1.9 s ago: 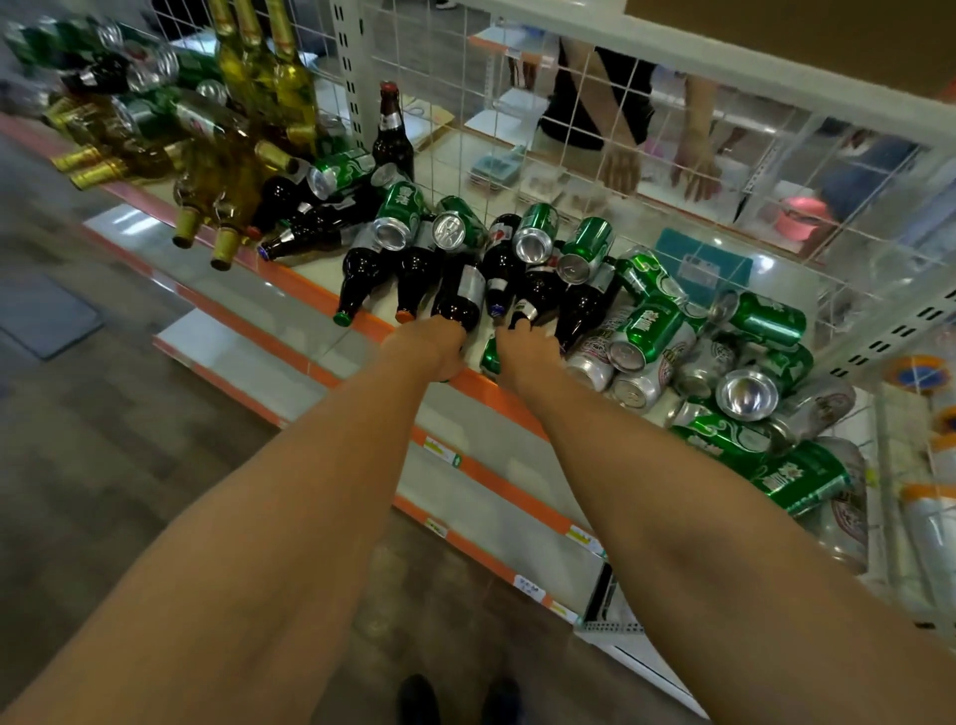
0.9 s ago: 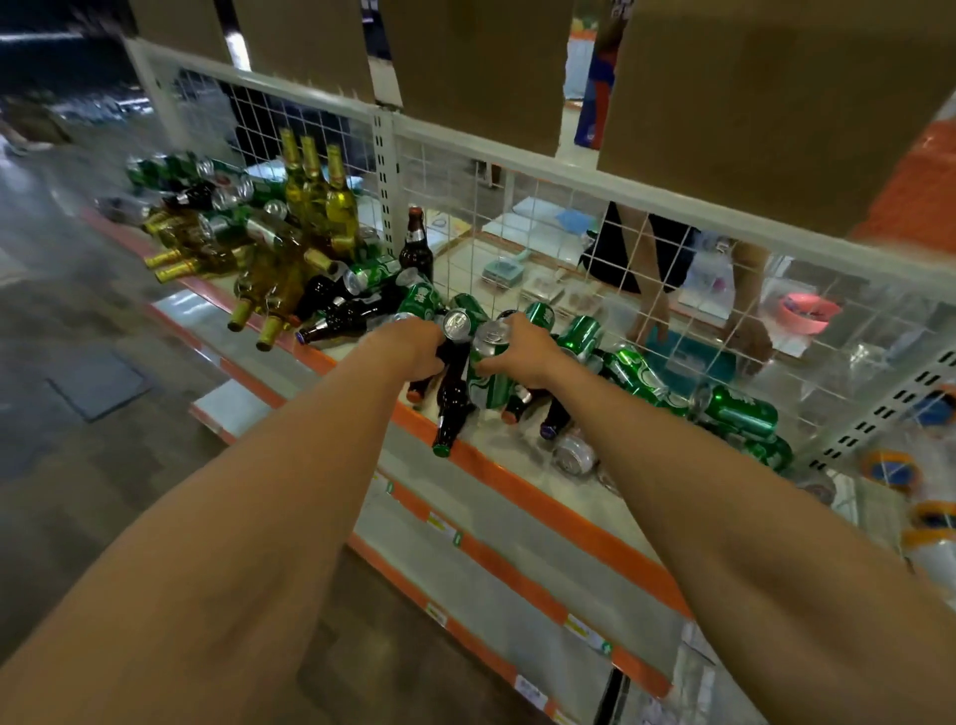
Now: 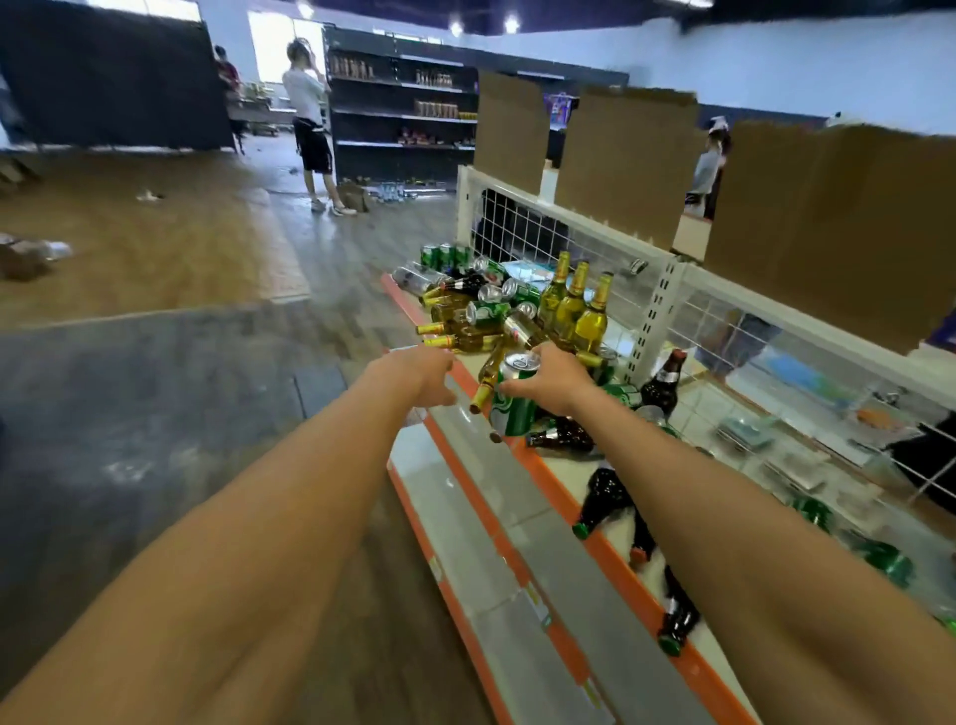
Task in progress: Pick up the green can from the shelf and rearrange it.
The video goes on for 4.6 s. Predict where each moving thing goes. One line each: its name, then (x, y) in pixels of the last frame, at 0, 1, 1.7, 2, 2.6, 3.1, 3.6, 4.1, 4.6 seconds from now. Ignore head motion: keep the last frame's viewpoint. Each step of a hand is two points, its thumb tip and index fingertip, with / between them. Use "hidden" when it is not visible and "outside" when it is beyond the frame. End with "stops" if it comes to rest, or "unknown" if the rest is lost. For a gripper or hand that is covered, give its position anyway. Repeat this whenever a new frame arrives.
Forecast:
green can: (514, 396) (417, 271) (371, 239) (369, 235) (379, 213) (385, 217) (421, 216) (459, 243) (470, 265)
left hand: (455, 395)/(449, 361) (383, 275)/(376, 264) (322, 237)/(317, 228) (332, 235)/(328, 226) (351, 209)/(348, 202) (361, 213)/(364, 203) (410, 211)/(419, 203) (447, 233)/(453, 226) (460, 253)/(465, 242)
right hand: (497, 386)/(532, 365) (405, 262)/(423, 256) (361, 230)/(377, 226) (358, 224)/(373, 223) (366, 200)/(380, 201) (373, 204)/(385, 201) (404, 196)/(418, 200) (448, 206)/(465, 223) (452, 245)/(468, 256)

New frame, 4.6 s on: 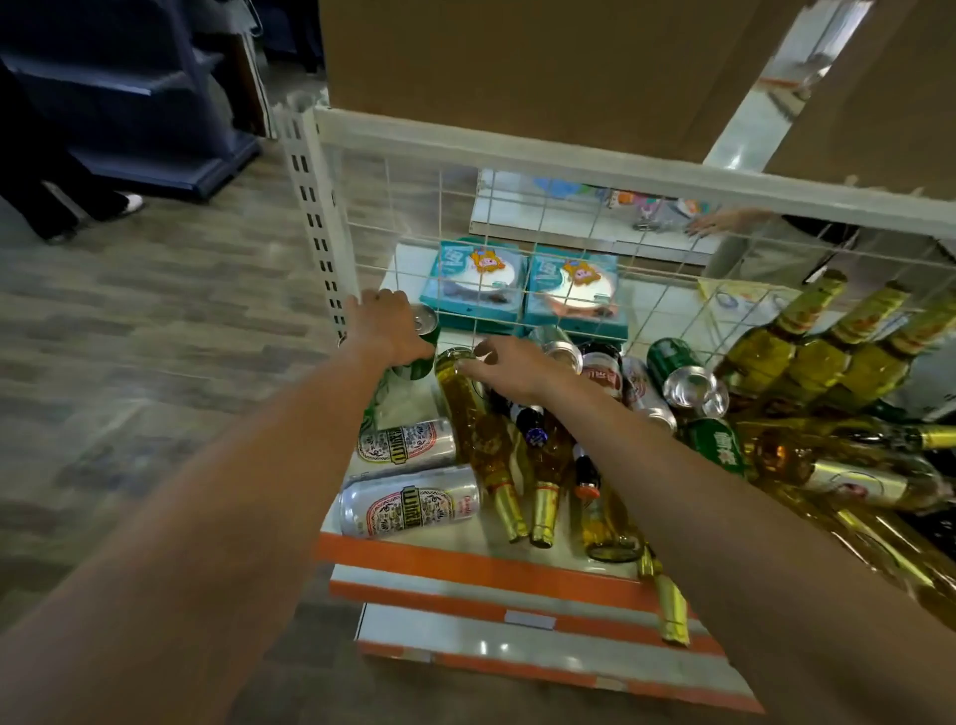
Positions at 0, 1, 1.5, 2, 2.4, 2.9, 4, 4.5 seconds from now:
green can: (420, 342) (415, 378) (415, 355) stops
left hand: (433, 348)/(397, 310) (442, 377)/(431, 329) (643, 440)/(638, 363) outside outside outside outside outside
right hand: (457, 362)/(479, 353) (476, 368)/(493, 343) (723, 437)/(742, 419) outside outside outside outside outside

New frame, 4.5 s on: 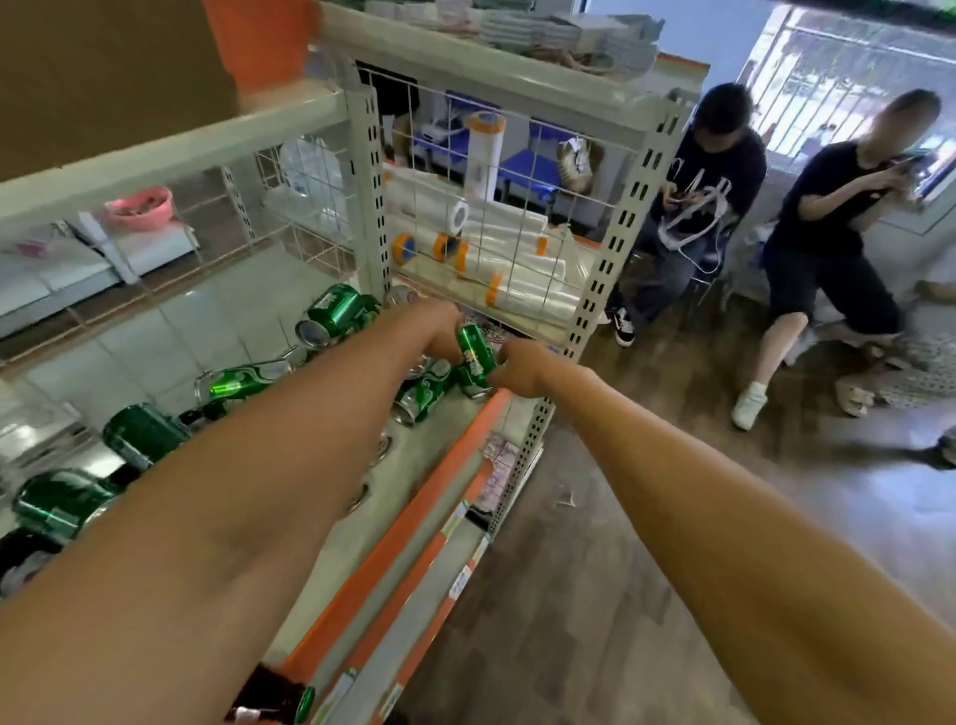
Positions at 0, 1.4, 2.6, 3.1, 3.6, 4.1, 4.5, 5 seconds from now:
green can: (475, 350) (439, 332) hidden hidden hidden hidden hidden hidden
left hand: (457, 358)/(454, 337) (381, 360)/(367, 342) unknown
right hand: (492, 376)/(506, 378) (430, 323)/(453, 307) unknown

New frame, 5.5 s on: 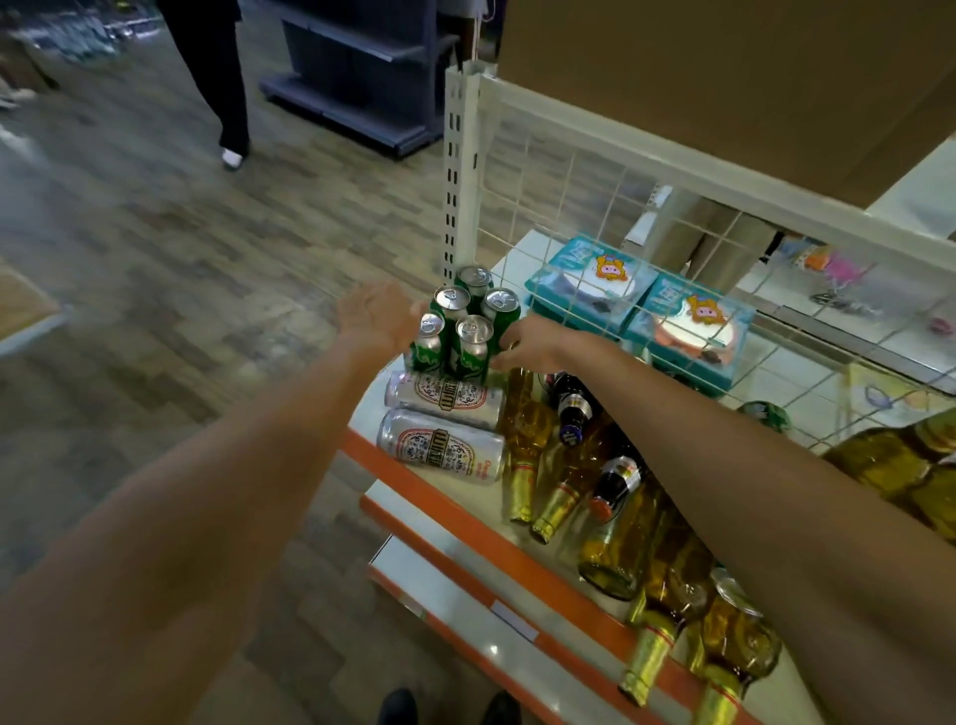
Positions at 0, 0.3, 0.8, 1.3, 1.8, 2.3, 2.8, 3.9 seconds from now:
tall silver can: (441, 445) (441, 445) (441, 445) (403, 428) (452, 434) (593, 467) hidden hidden
left hand: (424, 295)/(396, 319) (369, 358)/(352, 372) (396, 406)/(377, 421) (335, 436)/(317, 445) (391, 416)/(382, 394) (483, 412)/(493, 366) outside unknown
right hand: (489, 363)/(504, 351) (460, 399)/(477, 393) (435, 440)/(449, 426) (398, 445)/(405, 399) (450, 417)/(479, 416) (586, 425)/(639, 419) unknown

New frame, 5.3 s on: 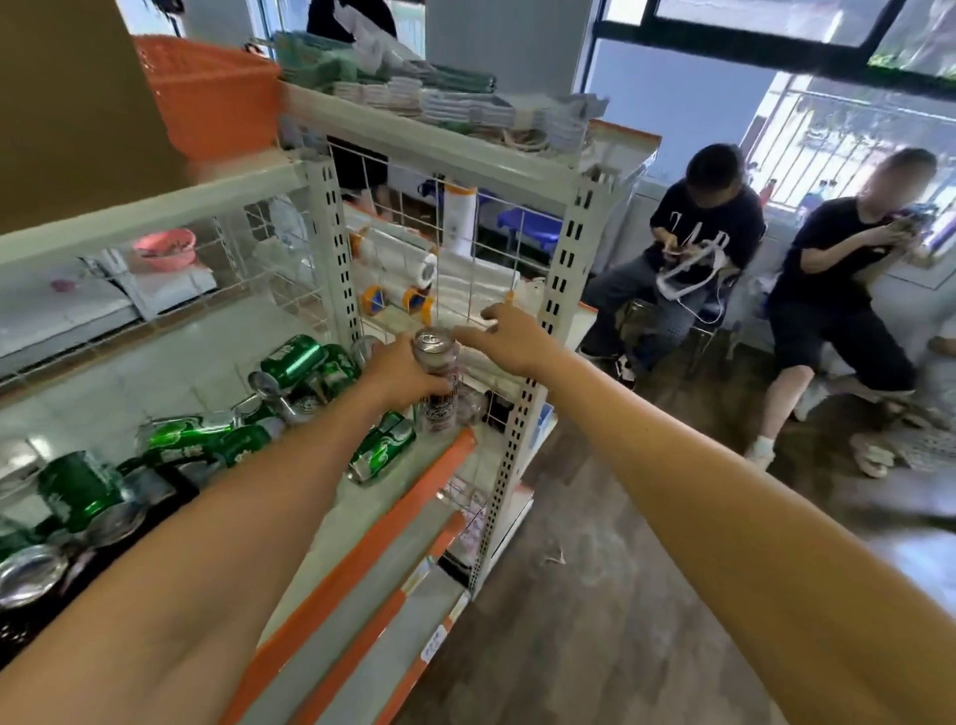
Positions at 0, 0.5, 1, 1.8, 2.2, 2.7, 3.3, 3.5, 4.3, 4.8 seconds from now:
green can: (287, 366) (287, 366) (287, 366) (301, 353) (264, 357) outside hidden hidden hidden hidden
left hand: (456, 388)/(416, 348) (451, 402)/(421, 368) (331, 366)/(324, 353) (236, 399)/(231, 383) (216, 406)/(208, 383) outside unknown
right hand: (450, 328)/(485, 311) (453, 335)/(475, 328) (342, 337)/(359, 323) (274, 386)/(253, 361) (251, 367)/(257, 327) outside/(6, 413) unknown

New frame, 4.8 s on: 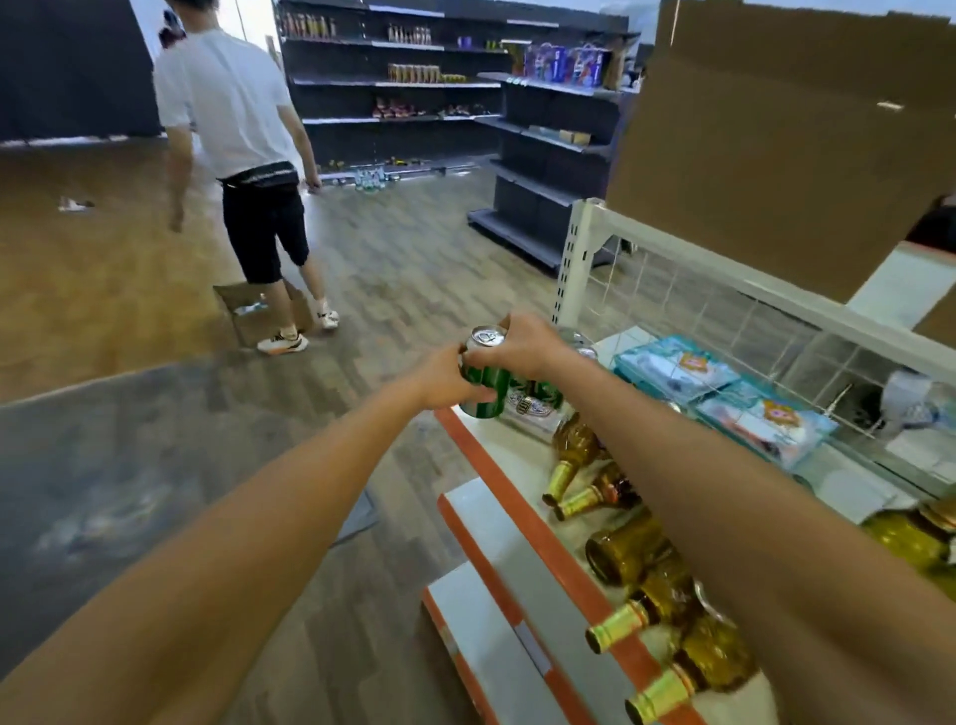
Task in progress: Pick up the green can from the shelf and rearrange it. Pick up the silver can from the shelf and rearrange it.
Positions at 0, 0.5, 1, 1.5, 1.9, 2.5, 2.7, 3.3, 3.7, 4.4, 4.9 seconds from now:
green can: (484, 374) (468, 349) (462, 372) (455, 365) (464, 370) (443, 361) (443, 361) hidden hidden hidden hidden
tall silver can: (530, 414) (530, 414) (530, 414) (511, 400) (530, 396) (668, 334) (802, 416) outside hidden hidden hidden
left hand: (491, 400)/(486, 363) (483, 377)/(474, 350) (469, 401)/(464, 382) (469, 397)/(459, 372) (471, 403)/(470, 385) (605, 340)/(627, 308) (707, 387)/(746, 350) outside unknown
right hand: (462, 360)/(494, 359) (506, 315)/(527, 318) (491, 390)/(505, 383) (498, 406)/(511, 384) (510, 379)/(545, 362) (645, 292)/(717, 287) (782, 352)/(884, 363) unknown

